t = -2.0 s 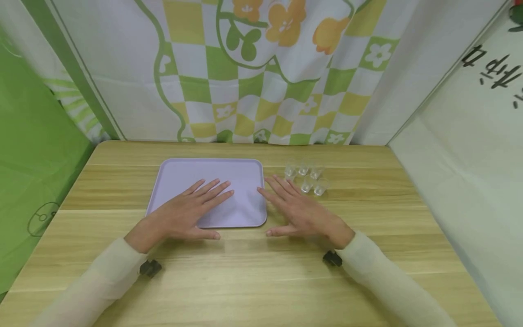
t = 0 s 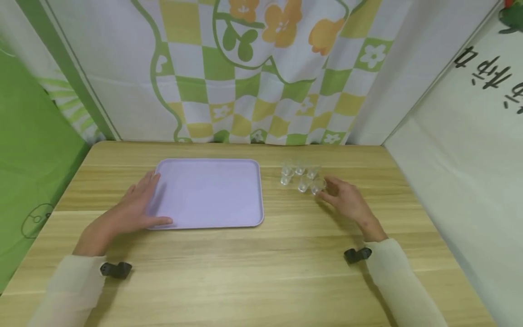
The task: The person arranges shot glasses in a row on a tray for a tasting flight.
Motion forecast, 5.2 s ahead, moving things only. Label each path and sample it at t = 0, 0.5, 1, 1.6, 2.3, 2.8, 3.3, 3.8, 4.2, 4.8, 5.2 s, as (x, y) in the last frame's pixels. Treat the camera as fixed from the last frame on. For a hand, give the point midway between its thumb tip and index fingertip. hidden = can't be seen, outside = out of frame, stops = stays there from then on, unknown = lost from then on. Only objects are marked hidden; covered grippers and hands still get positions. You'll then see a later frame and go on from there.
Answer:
clear shot glass: (317, 187) (317, 187) (316, 188) (320, 189) (310, 183) (280, 184) (253, 185) (217, 186) (197, 184) (176, 181) (171, 180)
right hand: (324, 185) (319, 189) (319, 187) (323, 186) (309, 185) (280, 185) (254, 188) (220, 189) (201, 187) (181, 183) (176, 181)

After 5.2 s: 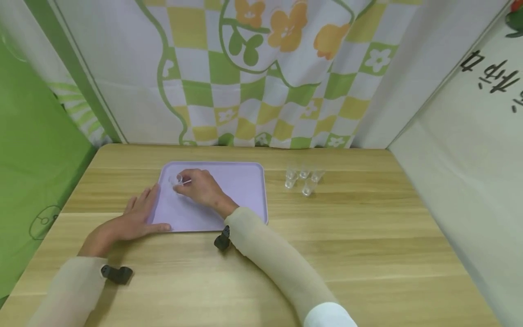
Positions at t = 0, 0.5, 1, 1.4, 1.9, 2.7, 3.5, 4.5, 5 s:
right hand: (181, 184) (180, 184) (181, 185) (190, 182) (227, 176) (286, 181) (313, 179) (313, 184) (313, 185)

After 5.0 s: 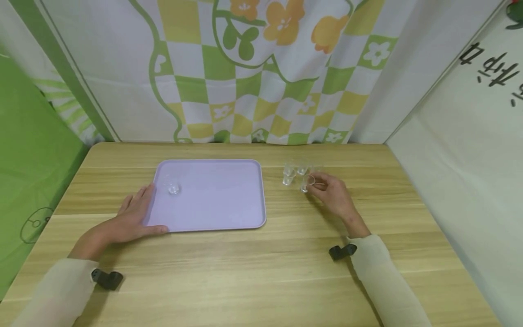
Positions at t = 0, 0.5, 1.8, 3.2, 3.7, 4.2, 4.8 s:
clear shot glass: (307, 183) (308, 184) (282, 186) (225, 184) (207, 182) (190, 183) (188, 183)
right hand: (311, 182) (311, 182) (285, 186) (227, 184) (209, 182) (194, 182) (191, 182)

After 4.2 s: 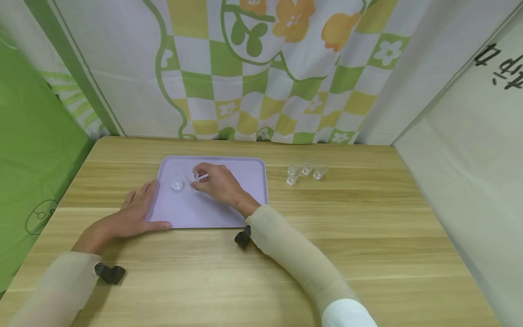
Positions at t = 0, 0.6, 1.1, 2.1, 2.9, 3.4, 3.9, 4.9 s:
right hand: (198, 179) (195, 179) (196, 179) (232, 172) (297, 157) (315, 155) (324, 164) (326, 169)

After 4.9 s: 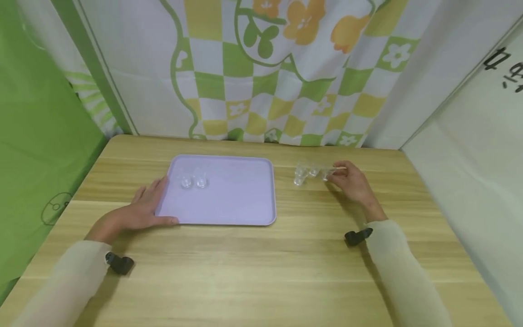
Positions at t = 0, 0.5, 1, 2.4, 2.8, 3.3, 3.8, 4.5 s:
clear shot glass: (328, 174) (327, 174) (327, 175) (327, 165) (312, 162) (279, 163) (253, 169) (233, 175)
right hand: (333, 170) (332, 171) (330, 170) (326, 164) (310, 162) (279, 164) (253, 169) (233, 175)

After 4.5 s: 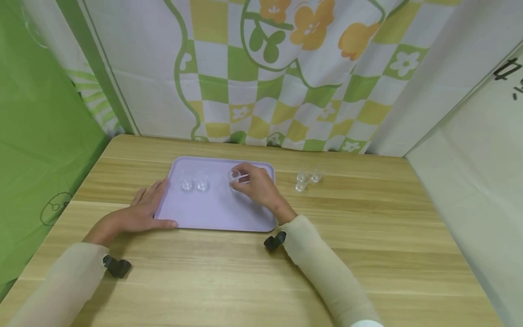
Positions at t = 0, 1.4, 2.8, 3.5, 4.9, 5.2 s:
clear shot glass: (235, 179) (218, 182) stops
right hand: (235, 179) (220, 180) (247, 173) (292, 169) (324, 173) (325, 173)

